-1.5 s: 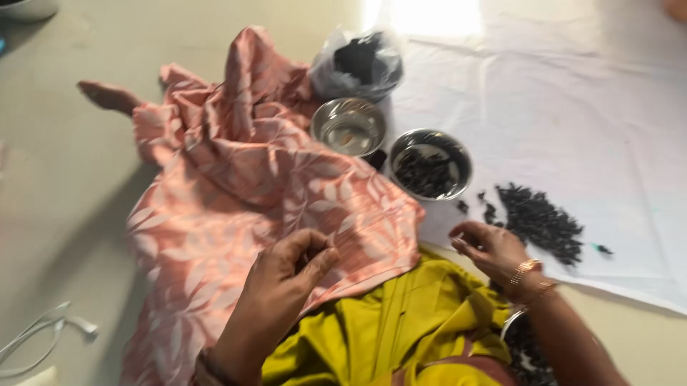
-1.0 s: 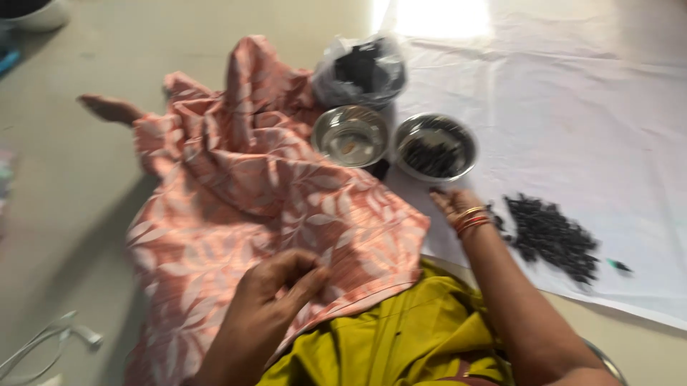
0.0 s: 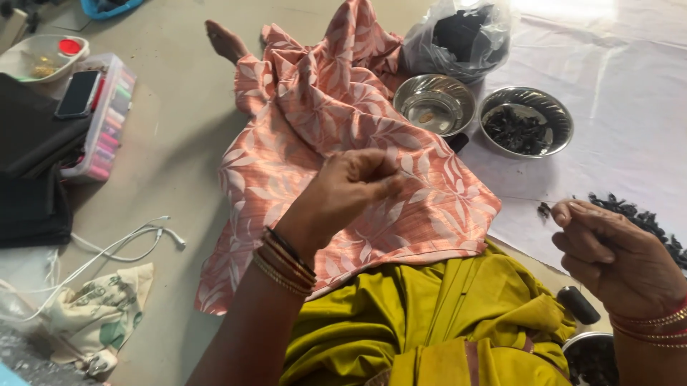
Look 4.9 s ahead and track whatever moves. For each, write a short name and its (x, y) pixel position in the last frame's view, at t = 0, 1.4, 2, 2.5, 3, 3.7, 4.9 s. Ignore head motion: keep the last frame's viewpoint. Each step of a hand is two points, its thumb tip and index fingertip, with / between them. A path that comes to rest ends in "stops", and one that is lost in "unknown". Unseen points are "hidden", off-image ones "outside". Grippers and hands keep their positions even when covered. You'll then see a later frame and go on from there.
small black fabric button: (544, 210) (542, 212) hidden hidden (450, 224) (454, 228) (486, 259)
left hand: (402, 184)/(401, 191) (453, 263)/(456, 261) (464, 266)/(468, 263) (452, 242)/(459, 236) (444, 228)/(449, 223) (452, 228)/(452, 228) (479, 251)/(481, 247)
right hand: (584, 204)/(563, 221) (540, 216)/(545, 216) (489, 265)/(465, 258) (464, 226)/(444, 214) (491, 236)/(472, 246) (513, 228)/(496, 231) (488, 256)/(485, 249)

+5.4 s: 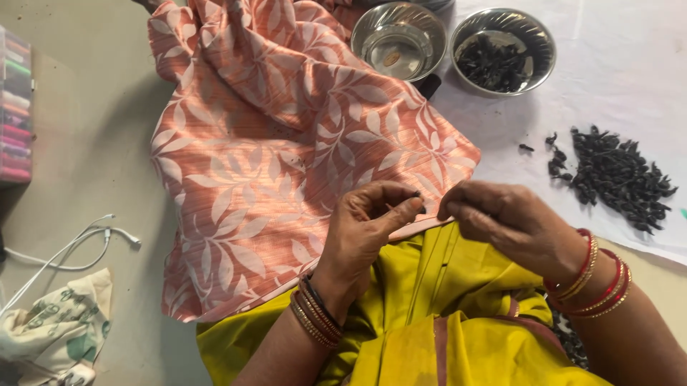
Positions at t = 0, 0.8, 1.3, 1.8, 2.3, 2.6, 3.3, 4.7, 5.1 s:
small black fabric button: (420, 200) (424, 191) (422, 198) (423, 202) (419, 199) (418, 208) (439, 239) hidden (407, 205)
left hand: (415, 203)/(418, 199) (411, 192)/(409, 182) (419, 204)/(416, 195) (419, 203)/(415, 195) (417, 197)/(413, 192) (422, 207)/(417, 202) (438, 251)/(440, 249) (395, 205)/(400, 196) (402, 209)/(404, 197)
right hand: (459, 213)/(448, 218) (434, 232)/(425, 231) (430, 239)/(418, 239) (428, 234)/(419, 238) (428, 233)/(415, 235) (450, 202)/(438, 209) (438, 224)/(437, 225) (465, 239)/(409, 205) (483, 190)/(410, 199)

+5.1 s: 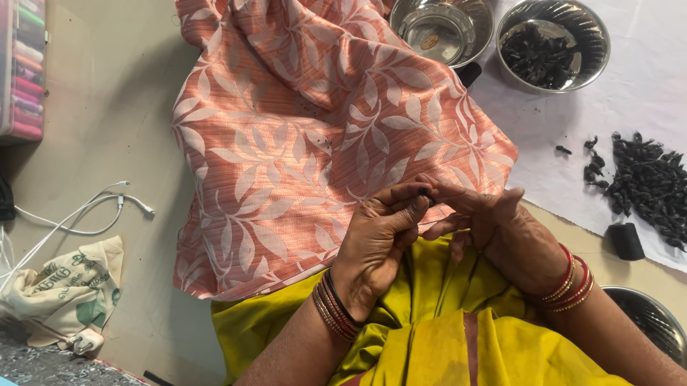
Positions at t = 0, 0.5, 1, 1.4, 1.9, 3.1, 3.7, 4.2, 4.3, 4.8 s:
small black fabric button: (426, 195) (440, 208) hidden hidden hidden hidden hidden (411, 197) (414, 197) (403, 185)
left hand: (421, 199)/(424, 187) (441, 212)/(447, 200) (464, 241)/(473, 238) (474, 241)/(480, 238) (435, 220)/(443, 211) (398, 185)/(393, 182) (394, 192)/(387, 181) (412, 205)/(408, 195) (417, 206)/(411, 193) (404, 199)/(397, 187)
right hand: (512, 186)/(429, 189) (508, 178)/(464, 206) (534, 175)/(519, 196) (562, 190)/(557, 159) (534, 204)/(548, 170) (462, 248)/(422, 186) (598, 141)/(577, 163) (615, 153)/(587, 171) (556, 151)/(524, 156) (517, 188)/(438, 220)

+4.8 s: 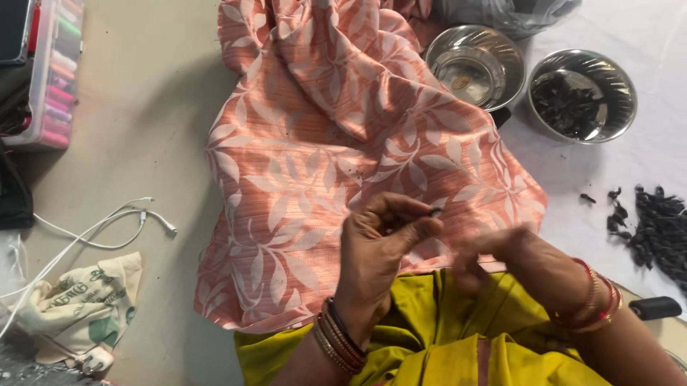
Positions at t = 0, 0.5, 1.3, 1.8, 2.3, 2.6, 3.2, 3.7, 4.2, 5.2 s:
pink leaf-patterned cloth: (360, 152) (360, 152) (360, 152) (360, 152) (360, 152) (360, 152) (360, 152) (360, 152) (367, 163) (370, 163)
small black fabric button: hidden hidden hidden (592, 210) (564, 198) (500, 238) (458, 255) (449, 252) (424, 239) (414, 232)
left hand: (436, 226)/(428, 213) (440, 226)/(428, 220) (412, 232)/(407, 224) (444, 255)/(450, 247) (455, 240)/(458, 238) (484, 246)/(476, 242) (471, 258)/(471, 253) (445, 244)/(448, 243) (421, 233)/(423, 231) (425, 231)/(429, 228)
right hand: (550, 222)/(463, 248) (521, 257)/(429, 206) (666, 204)/(626, 220) (575, 206)/(588, 211) (571, 202)/(565, 199) (510, 240)/(501, 229) (490, 253)/(483, 230) (516, 197)/(488, 206) (553, 251)/(556, 226) (446, 249)/(421, 214)

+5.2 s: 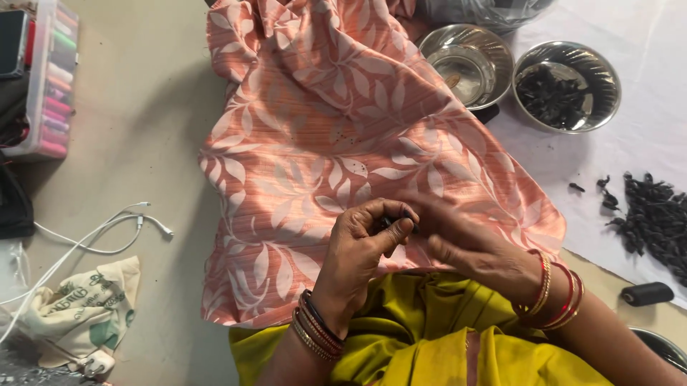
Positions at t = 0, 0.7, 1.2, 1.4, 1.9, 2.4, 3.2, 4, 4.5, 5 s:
small black fabric button: (399, 222) (407, 206) (428, 230) (420, 216) (428, 225) (421, 212) (429, 230) (422, 214) stops
left hand: (409, 221)/(414, 218) (408, 211)/(408, 204) (425, 226)/(426, 217) (421, 219)/(422, 212) (420, 223)/(420, 214) (419, 212)/(418, 205) (428, 232)/(439, 226) (419, 223)/(422, 208) (415, 225)/(415, 215) (410, 222)/(414, 214)
right hand: (427, 237)/(405, 205) (447, 215)/(443, 210) (437, 219)/(440, 219) (441, 214)/(451, 213) (439, 224)/(437, 228) (435, 237)/(440, 235) (440, 220)/(444, 219) (456, 210)/(463, 214) (497, 252)/(466, 260) (626, 177)/(494, 136)

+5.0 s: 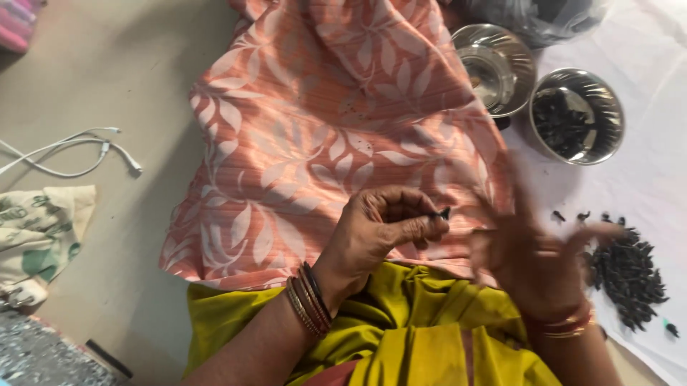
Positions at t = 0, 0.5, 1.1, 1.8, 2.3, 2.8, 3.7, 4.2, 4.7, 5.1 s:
small black fabric button: (443, 214) (418, 190) (433, 231) (440, 218) (433, 208) (425, 207) (432, 218) (442, 208) (437, 201) (423, 200)
left hand: (432, 219)/(435, 210) (406, 198)/(413, 189) (428, 236)/(432, 224) (433, 228)/(433, 216) (426, 219)/(425, 207) (423, 213)/(427, 207) (430, 224)/(431, 213) (436, 220)/(435, 211) (425, 207)/(424, 199) (411, 205)/(415, 194)
right hand: (655, 226)/(528, 152) (499, 282)/(429, 214) (608, 204)/(592, 191) (522, 269)/(485, 266) (642, 227)/(548, 238) (513, 282)/(438, 204) (611, 203)/(586, 215) (474, 261)/(448, 248) (623, 201)/(533, 168) (483, 264)/(434, 217)

